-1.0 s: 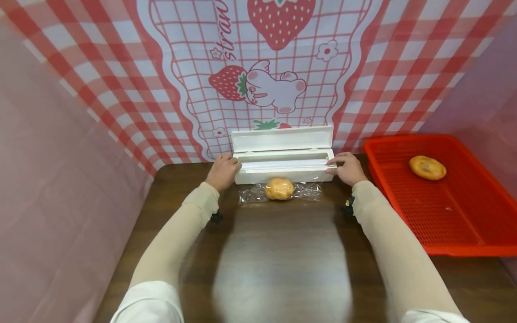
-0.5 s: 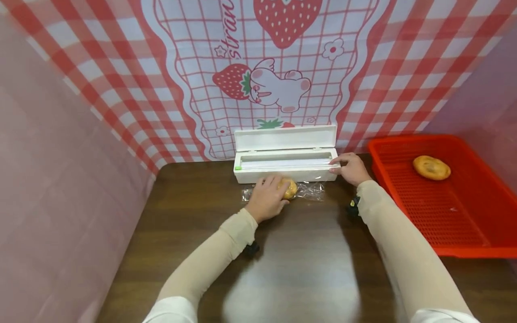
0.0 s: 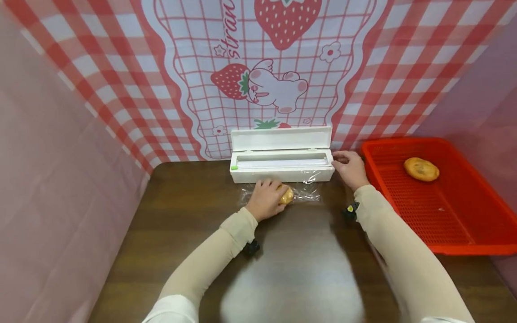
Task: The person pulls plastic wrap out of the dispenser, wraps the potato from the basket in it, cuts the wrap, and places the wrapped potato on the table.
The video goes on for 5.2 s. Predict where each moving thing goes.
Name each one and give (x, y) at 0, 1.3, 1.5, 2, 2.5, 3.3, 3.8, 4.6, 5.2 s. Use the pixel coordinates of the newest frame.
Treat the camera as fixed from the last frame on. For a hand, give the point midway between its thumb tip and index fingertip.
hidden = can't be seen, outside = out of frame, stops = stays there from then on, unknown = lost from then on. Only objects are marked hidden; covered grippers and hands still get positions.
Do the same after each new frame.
potato in plastic wrap: (285, 195) (284, 213) (285, 213) (284, 207) (281, 209) (282, 212) (284, 209) (287, 214) (285, 216)
left hand: (291, 195) (291, 213) (290, 214) (289, 207) (286, 204) (281, 214) (280, 213) (285, 212) (285, 215)

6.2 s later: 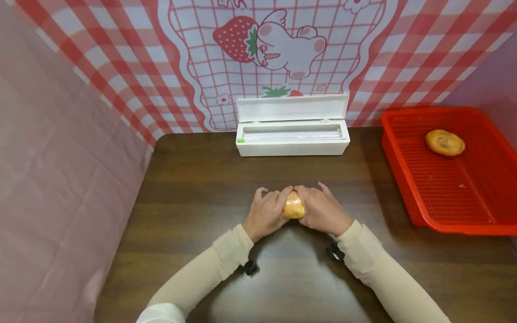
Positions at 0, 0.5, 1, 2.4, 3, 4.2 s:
potato in plastic wrap: (293, 205) (295, 205) (295, 204) (295, 190) (298, 202) (299, 203)
left hand: (295, 201) (299, 202) (298, 201) (310, 189) (309, 191) (305, 184)

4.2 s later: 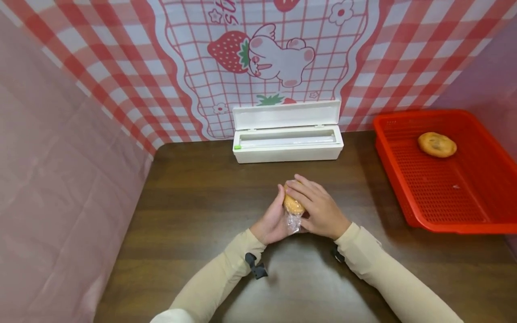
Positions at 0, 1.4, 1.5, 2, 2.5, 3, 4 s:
potato in plastic wrap: (294, 205) (294, 208) (292, 211) (290, 214) (291, 216) (290, 199) (248, 183)
left hand: (299, 187) (297, 187) (296, 188) (297, 192) (295, 186) (283, 180) (253, 178)
right hand: (293, 203) (288, 209) (289, 206) (283, 210) (286, 200) (287, 184) (306, 173)

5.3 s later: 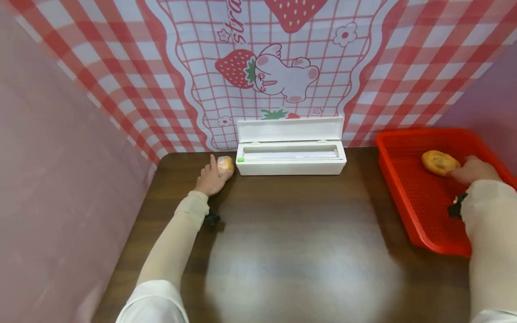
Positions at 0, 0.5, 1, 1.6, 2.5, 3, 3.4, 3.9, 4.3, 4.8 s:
left hand: (226, 162) (243, 148) (269, 157) (269, 155) (264, 156) (258, 155) (259, 152) stops

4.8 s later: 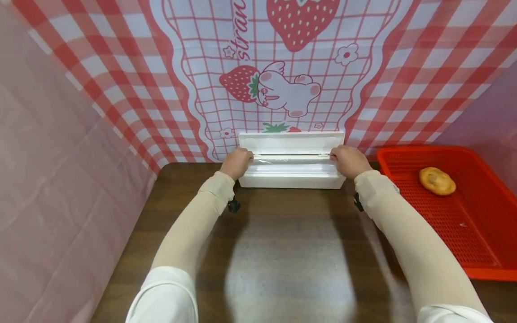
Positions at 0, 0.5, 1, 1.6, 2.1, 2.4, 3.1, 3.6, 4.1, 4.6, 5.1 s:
clear plastic wrap sheet: (292, 164) (292, 164) (294, 163) (294, 162) (293, 161) (294, 160) (294, 159) (295, 156) (294, 152) (295, 147) (296, 142)
left hand: (257, 161) (257, 159) (256, 155) (256, 153) (257, 153) (256, 153) (256, 151) (255, 144) (252, 138) (252, 129) (252, 120)
right hand: (335, 160) (337, 159) (340, 158) (342, 156) (342, 155) (342, 155) (343, 151) (346, 149) (348, 140) (350, 130) (352, 119)

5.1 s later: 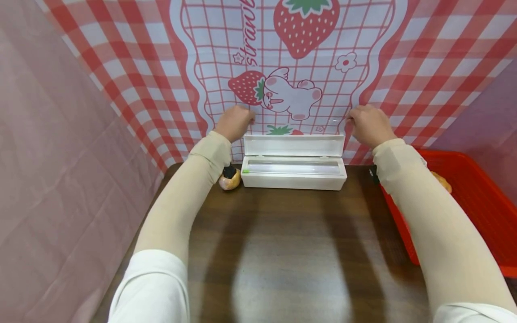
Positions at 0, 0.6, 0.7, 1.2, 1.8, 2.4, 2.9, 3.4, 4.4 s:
clear plastic wrap sheet: (298, 144) (298, 141) (299, 141) (299, 140) (298, 138) (300, 129) (302, 125) (305, 186) (297, 224)
left hand: (257, 122) (257, 116) (257, 116) (257, 114) (254, 107) (253, 94) (253, 87) (251, 192) (256, 270)
right hand: (351, 123) (354, 118) (353, 118) (359, 115) (359, 105) (365, 94) (370, 88) (378, 199) (352, 274)

